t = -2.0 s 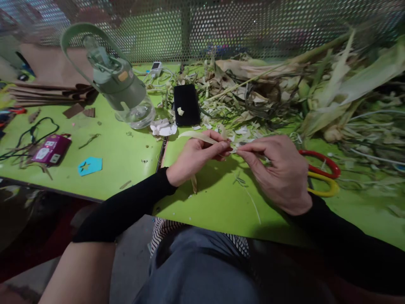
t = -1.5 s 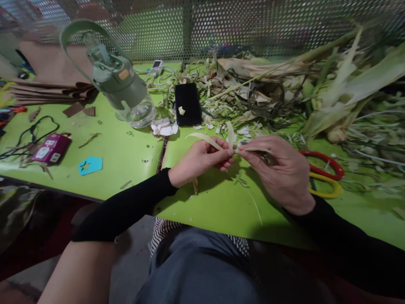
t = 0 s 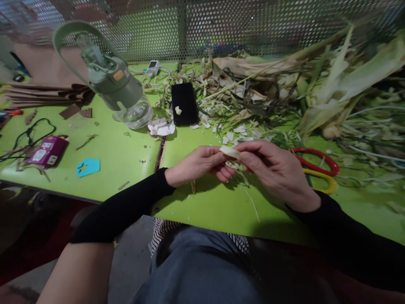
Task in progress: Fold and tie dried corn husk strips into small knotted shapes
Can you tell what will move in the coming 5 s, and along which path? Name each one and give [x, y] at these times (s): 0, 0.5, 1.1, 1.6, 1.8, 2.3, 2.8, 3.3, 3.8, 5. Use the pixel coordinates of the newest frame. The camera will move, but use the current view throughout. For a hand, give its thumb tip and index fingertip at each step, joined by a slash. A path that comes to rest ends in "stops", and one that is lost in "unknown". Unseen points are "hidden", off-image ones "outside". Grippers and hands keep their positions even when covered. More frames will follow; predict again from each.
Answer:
pale knotted corn husk strip: [231, 155] [230, 158] [236, 158] [233, 156] [230, 157] [236, 149] [231, 142] [234, 142] [237, 154] [242, 149]
left hand: [238, 151]/[235, 164] [231, 146]/[231, 161] [231, 165]/[239, 158] [233, 158]/[234, 156] [235, 160]/[235, 156] [238, 153]/[234, 149] [236, 144]/[228, 139] [234, 142]/[231, 137] [248, 166]/[235, 156] [231, 142]/[222, 147]
right hand: [237, 152]/[230, 152] [231, 156]/[229, 159] [241, 155]/[243, 161] [235, 154]/[234, 154] [235, 154]/[231, 155] [237, 153]/[238, 152] [222, 154]/[226, 166] [221, 159]/[230, 170] [237, 143]/[232, 149] [243, 137]/[238, 141]

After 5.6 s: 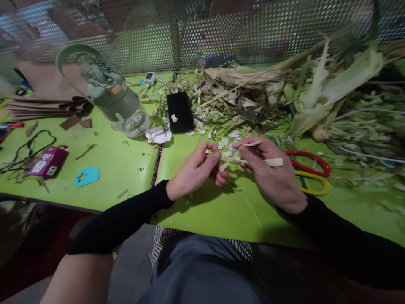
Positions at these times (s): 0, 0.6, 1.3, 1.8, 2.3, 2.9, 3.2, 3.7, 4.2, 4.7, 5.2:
pale knotted corn husk strip: [234, 158] [235, 160] [234, 161] [231, 159] [230, 159] [230, 157] [228, 155] [227, 164] [229, 163] [233, 152] [239, 149]
left hand: [224, 149]/[217, 155] [246, 172]/[228, 156] [233, 159]/[234, 157] [237, 161]/[226, 160] [236, 161]/[229, 161] [234, 157]/[222, 160] [227, 154]/[219, 155] [223, 158]/[221, 151] [223, 159]/[225, 157] [235, 159]/[228, 148] [234, 147]/[229, 141]
right hand: [236, 144]/[233, 148] [241, 145]/[237, 149] [238, 148]/[237, 151] [234, 148]/[233, 152] [231, 151]/[231, 154] [232, 152]/[233, 153] [232, 152]/[233, 156] [228, 160]/[226, 163] [230, 153]/[232, 156] [235, 141]/[237, 143] [240, 130]/[243, 133]

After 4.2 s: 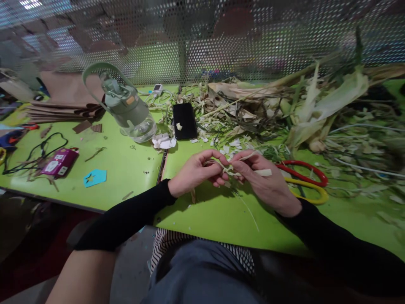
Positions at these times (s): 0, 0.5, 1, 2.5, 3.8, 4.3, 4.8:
pale knotted corn husk strip: [229, 170] [233, 160] [239, 157] [232, 155] [231, 153] [232, 158] [234, 161]
left hand: [224, 166]/[226, 164] [234, 166]/[229, 156] [234, 156]/[229, 150] [237, 158]/[225, 155] [233, 152]/[228, 149] [234, 159]/[228, 157] [234, 166]/[235, 161]
right hand: [230, 160]/[232, 164] [235, 150]/[237, 152] [239, 141]/[242, 143] [231, 149]/[230, 154] [229, 152]/[231, 150] [228, 153]/[230, 156] [232, 150]/[235, 150]

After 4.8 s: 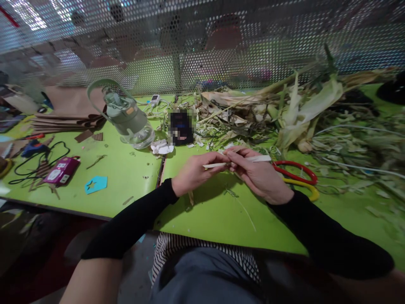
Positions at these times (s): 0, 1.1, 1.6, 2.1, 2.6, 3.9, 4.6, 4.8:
pale knotted corn husk strip: [228, 163] [226, 162] [220, 163] [217, 171] [225, 181] [230, 189] [224, 172] [222, 178]
left hand: [228, 167]/[229, 163] [235, 165]/[224, 168] [229, 167]/[226, 170] [225, 179]/[222, 180] [226, 198]/[221, 192] [227, 192]/[228, 193] [224, 180]/[224, 180] [227, 186]/[223, 188]
right hand: [225, 152]/[228, 152] [227, 149]/[225, 153] [218, 158]/[217, 162] [214, 166]/[213, 172] [226, 157]/[222, 174] [230, 159]/[221, 162] [229, 175]/[220, 165] [216, 176]/[215, 172]

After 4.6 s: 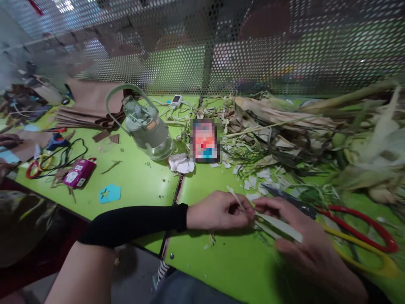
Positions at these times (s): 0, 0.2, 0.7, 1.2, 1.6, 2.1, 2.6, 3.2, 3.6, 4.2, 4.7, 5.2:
pale knotted corn husk strip: [256, 214] [251, 220] [266, 211] [258, 214] [265, 214] [264, 216] [253, 203] [255, 207] [253, 207] stops
left hand: [253, 222]/[251, 220] [255, 230]/[249, 229] [270, 221]/[262, 219] [260, 217]/[254, 216] [265, 222]/[261, 222] [268, 207]/[258, 213] [254, 198]/[250, 198] [258, 211]/[247, 202] [250, 207]/[245, 204] [250, 209]/[246, 206] stops
right hand: [266, 228]/[251, 203] [246, 221]/[242, 211] [271, 202]/[268, 202] [253, 207]/[249, 203] [260, 201]/[261, 202] [290, 199]/[269, 201] [270, 204]/[267, 190] [253, 211]/[252, 209] [254, 210]/[253, 210] [254, 209]/[252, 210] [254, 212]/[254, 214] [251, 210]/[252, 216]

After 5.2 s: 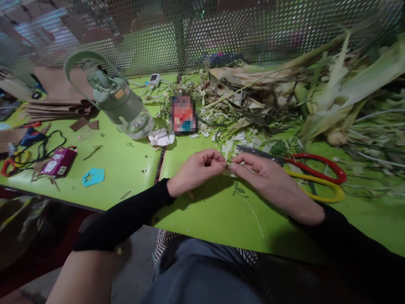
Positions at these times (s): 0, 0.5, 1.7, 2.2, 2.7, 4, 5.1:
pale knotted corn husk strip: [228, 164] [230, 165] [228, 159] [227, 160] [229, 163] [229, 155] [221, 148]
left hand: [226, 165]/[222, 165] [231, 167]/[225, 169] [237, 161]/[227, 161] [230, 159]/[225, 159] [232, 167]/[225, 167] [229, 153]/[225, 150] [221, 147]/[215, 143]
right hand: [226, 164]/[230, 172] [232, 159]/[236, 173] [229, 164]/[228, 168] [230, 166]/[227, 167] [232, 162]/[231, 163] stops

